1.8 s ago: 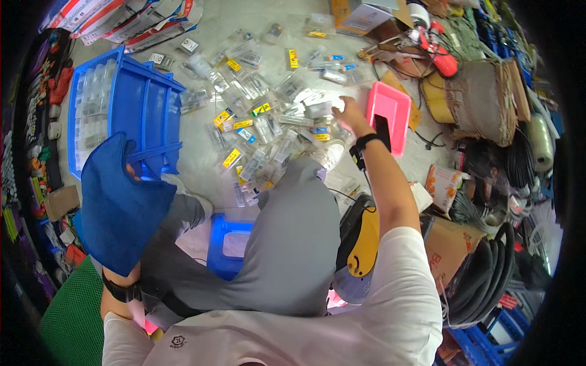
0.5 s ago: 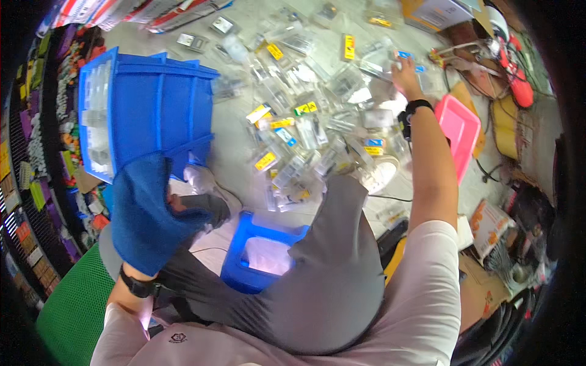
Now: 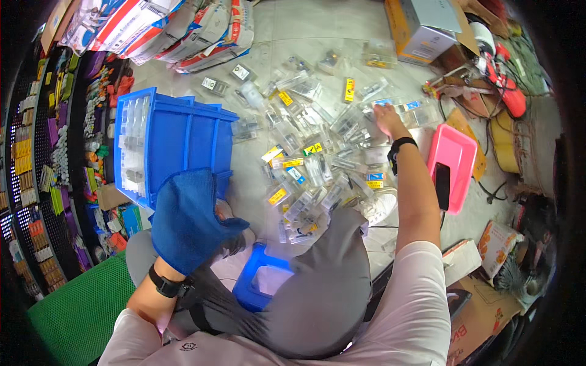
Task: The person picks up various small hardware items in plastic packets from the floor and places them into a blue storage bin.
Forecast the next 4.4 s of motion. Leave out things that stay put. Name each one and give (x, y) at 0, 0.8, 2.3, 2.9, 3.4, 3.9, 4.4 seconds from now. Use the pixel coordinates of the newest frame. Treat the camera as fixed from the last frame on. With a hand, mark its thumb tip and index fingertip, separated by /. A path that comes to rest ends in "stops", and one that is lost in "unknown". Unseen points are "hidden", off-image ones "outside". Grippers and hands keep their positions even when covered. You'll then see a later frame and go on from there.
blue cleaning cloth: (190, 220) (191, 229) (196, 242) (197, 250) (249, 216) (216, 195) (199, 221)
clear plastic case with blue label: (378, 104) (372, 108) (380, 113) (359, 140) outside (101, 293) (153, 219)
clear plastic case with blue label: (409, 106) (387, 112) (350, 168) stops
left hand: (241, 222)/(214, 194) (237, 237)/(218, 199) (184, 208)/(216, 218) (216, 282)/(226, 252) (264, 239)/(279, 218) (191, 178)/(224, 174) (180, 196)/(214, 192)
right hand: (375, 110)/(375, 107) (386, 119)/(389, 101) (381, 124)/(392, 120) (362, 164)/(369, 154) outside/(472, 364) (138, 323)/(116, 290) (190, 227)/(166, 209)

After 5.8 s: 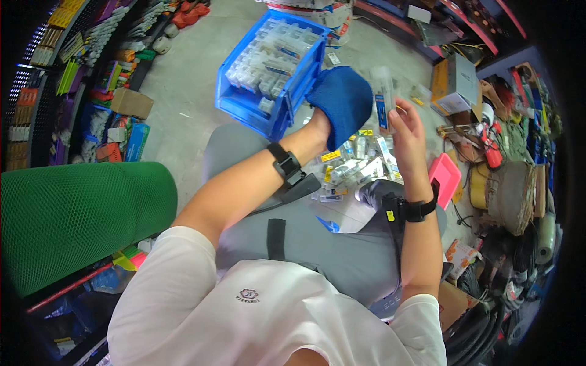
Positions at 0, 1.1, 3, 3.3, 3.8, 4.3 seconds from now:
blue cleaning cloth: (342, 102) (317, 87) (357, 125) (337, 98) (351, 108) (348, 104)
clear plastic case with blue label: (383, 102) (340, 100) (382, 115) (401, 113) (379, 112) (386, 115)
left hand: (342, 85)/(361, 85) (320, 67)/(340, 75) (369, 132)/(375, 114) (356, 88)/(365, 84) (365, 104)/(373, 81) (369, 102)/(379, 84)
right hand: (391, 112)/(390, 99) (349, 128)/(356, 122) (382, 110)/(387, 112) (415, 111)/(415, 92) (380, 109)/(388, 97) (384, 114)/(394, 97)

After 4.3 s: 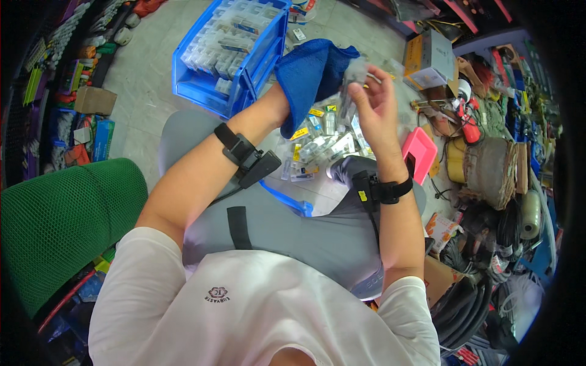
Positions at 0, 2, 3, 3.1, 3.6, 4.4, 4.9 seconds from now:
blue cleaning cloth: (309, 78) (355, 127) (365, 127) (361, 130) (363, 127) (359, 116) (335, 127)
clear plastic case with blue label: (352, 88) (221, 54) (219, 65) (216, 69) (214, 65) (222, 59) (222, 59)
left hand: (332, 74)/(343, 56) (353, 99)/(351, 112) (371, 122)/(364, 115) (370, 122)/(363, 116) (372, 122)/(367, 116) (375, 111)/(374, 117) (338, 103)/(353, 122)
right hand: (349, 87)/(360, 68) (231, 40)/(235, 30) (227, 57)/(226, 43) (227, 63)/(222, 50) (223, 60)/(215, 50) (445, 176)/(453, 152) (352, 257)/(402, 233)

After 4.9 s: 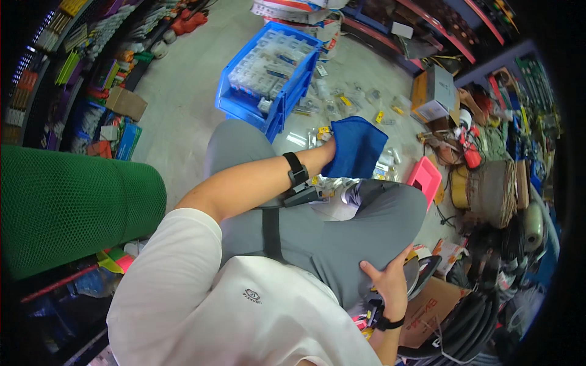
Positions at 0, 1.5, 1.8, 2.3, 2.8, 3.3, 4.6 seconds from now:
blue cleaning cloth: (355, 148) (320, 116) (317, 118) (328, 112) (316, 118) (310, 113) (356, 119)
clear plastic case with blue label: hidden (395, 121) (395, 121) (392, 123) (388, 123) (392, 119) (497, 148)
left hand: (358, 128)/(370, 145) (334, 92)/(345, 95) (323, 93)/(328, 97) (326, 100)/(331, 108) (310, 101)/(318, 111) (305, 98)/(313, 107) (350, 100)/(368, 112)
right hand: (368, 265)/(413, 242) (397, 186)/(397, 179) (382, 148)/(386, 141) (376, 130)/(380, 127) (378, 134)/(382, 132) (385, 125)/(388, 124) (508, 201)/(508, 168)

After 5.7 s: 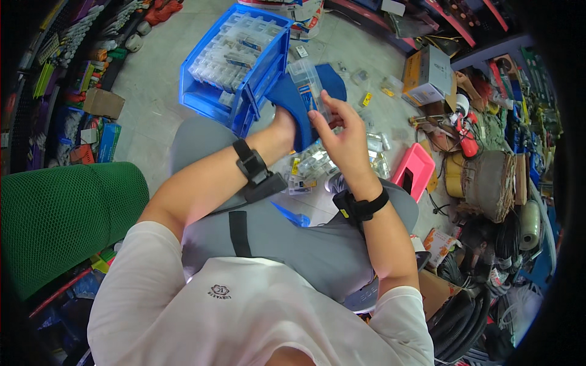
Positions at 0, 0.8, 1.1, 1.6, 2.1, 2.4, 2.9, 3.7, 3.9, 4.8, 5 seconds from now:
blue cleaning cloth: (298, 105) (273, 80) (273, 80) (271, 78) (280, 85) (287, 86) (274, 71) (325, 130) (323, 133) (326, 131) (318, 112)
clear plastic case with blue label: (308, 89) (296, 96) (292, 88) (293, 88) (314, 84) (318, 90) (335, 96) (367, 102) (369, 102) (369, 103) (382, 108)
left hand: (292, 82)/(323, 91) (271, 60)/(298, 67) (266, 60)/(293, 67) (268, 61)/(298, 67) (288, 51)/(308, 63) (291, 55)/(308, 63) (277, 45)/(290, 49) (359, 125)/(362, 118) (336, 101)/(358, 107) (346, 102)/(365, 104) (362, 126)/(366, 106)
right hand: (315, 116)/(322, 96) (314, 113)/(330, 109) (311, 108)/(327, 110) (311, 109)/(329, 109) (337, 101)/(350, 101) (340, 102)/(351, 95) (361, 102)/(379, 90) (377, 96)/(392, 86) (403, 90)/(408, 86) (406, 97)/(415, 91) (425, 102)/(430, 92)

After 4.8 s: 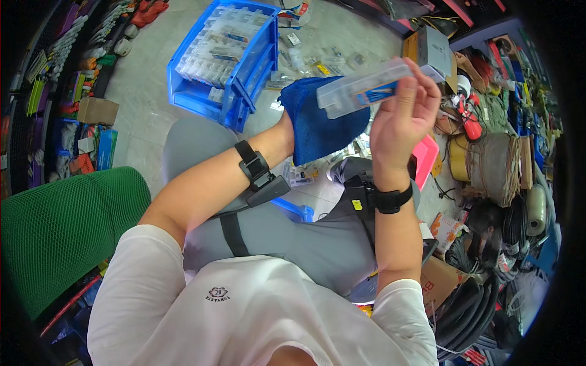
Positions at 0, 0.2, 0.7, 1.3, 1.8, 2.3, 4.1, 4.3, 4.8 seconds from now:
blue cleaning cloth: (320, 121) (311, 101) (318, 117) (312, 106) (298, 89) (309, 94) (316, 109) (318, 110) (309, 115)
clear plastic case with blue label: (364, 89) (379, 93) (345, 92) (342, 74) (335, 80) (354, 84) (357, 87) (360, 87) (336, 89)
left hand: (340, 88)/(361, 90) (359, 114)/(363, 92) (333, 87)/(350, 90) (316, 71)/(340, 81) (298, 50)/(322, 55) (320, 65)/(331, 73) (339, 82)/(357, 83) (354, 101)/(360, 88) (329, 81)/(348, 81)
right hand: (404, 80)/(415, 73) (426, 85)/(431, 75) (357, 76)/(372, 64) (337, 97)/(353, 77) (346, 94)/(356, 74) (364, 79)/(373, 70) (371, 85)/(395, 54) (373, 85)/(388, 53) (336, 97)/(357, 57)

